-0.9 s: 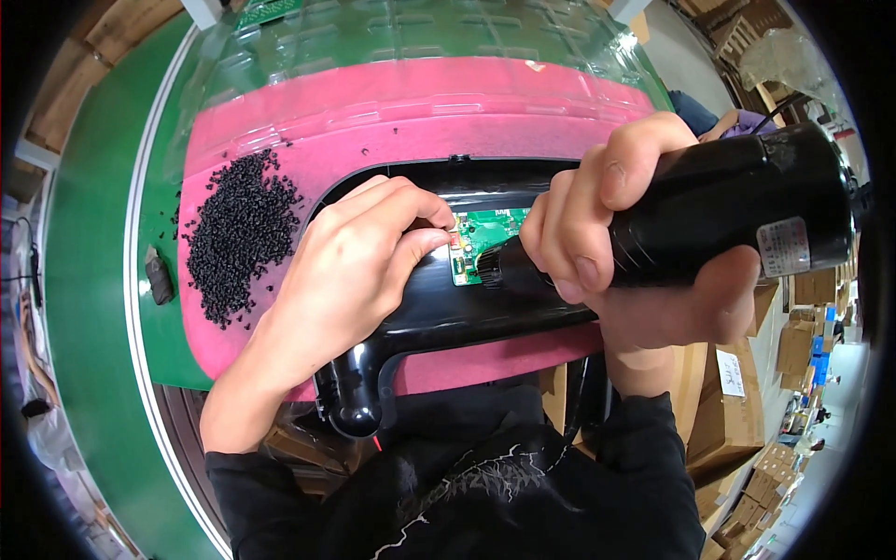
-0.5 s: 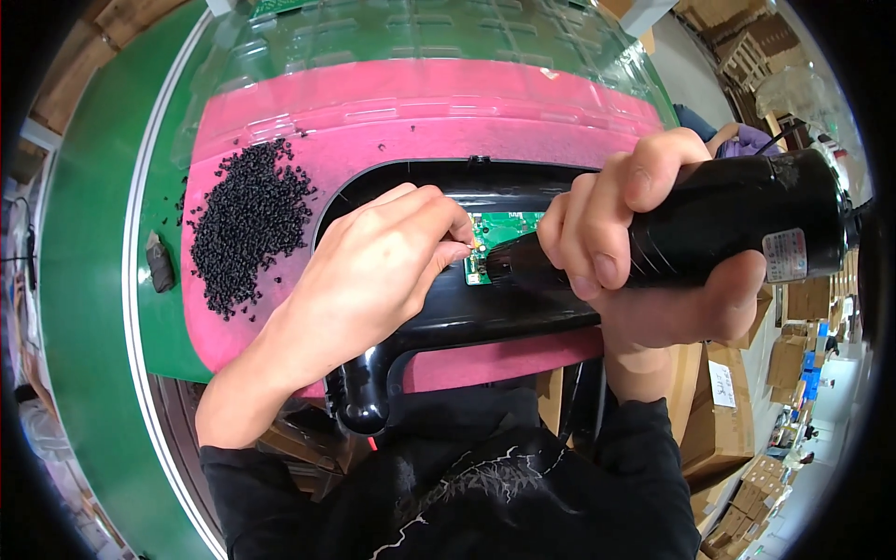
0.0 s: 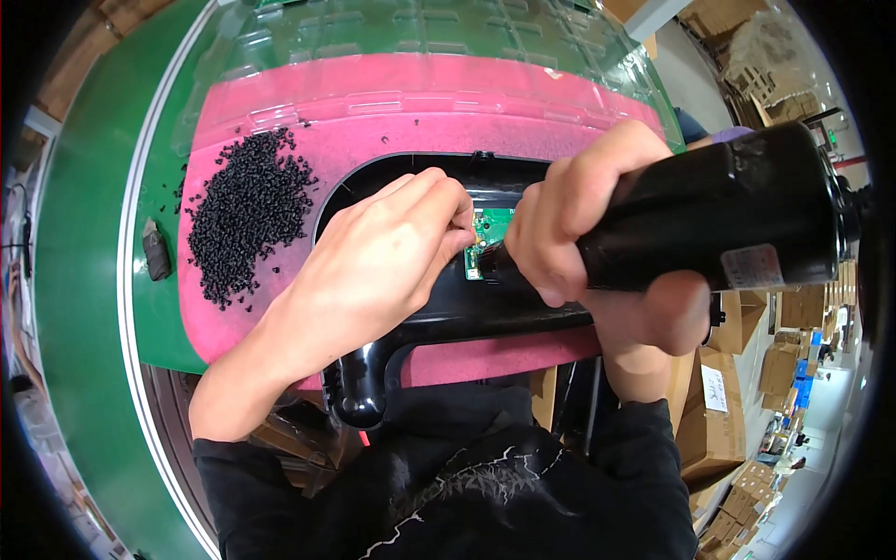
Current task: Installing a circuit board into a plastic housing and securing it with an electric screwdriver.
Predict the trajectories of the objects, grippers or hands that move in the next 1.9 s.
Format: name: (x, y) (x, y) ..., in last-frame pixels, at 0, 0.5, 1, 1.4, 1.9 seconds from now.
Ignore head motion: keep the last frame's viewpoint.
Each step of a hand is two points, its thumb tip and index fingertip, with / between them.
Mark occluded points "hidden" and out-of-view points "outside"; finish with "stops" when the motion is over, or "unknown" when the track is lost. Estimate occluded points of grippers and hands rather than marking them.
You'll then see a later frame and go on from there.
black electric screwdriver: (679, 217) (693, 267) (757, 241) (736, 227) (694, 193)
left hand: (465, 238)/(450, 221) (465, 274)/(467, 252) (465, 283)/(485, 232) (454, 285)/(477, 238) (410, 206)/(421, 160)
right hand: (698, 297)/(566, 188) (824, 359)/(756, 229) (825, 297)/(736, 193) (783, 264)/(678, 189) (758, 161)/(701, 127)

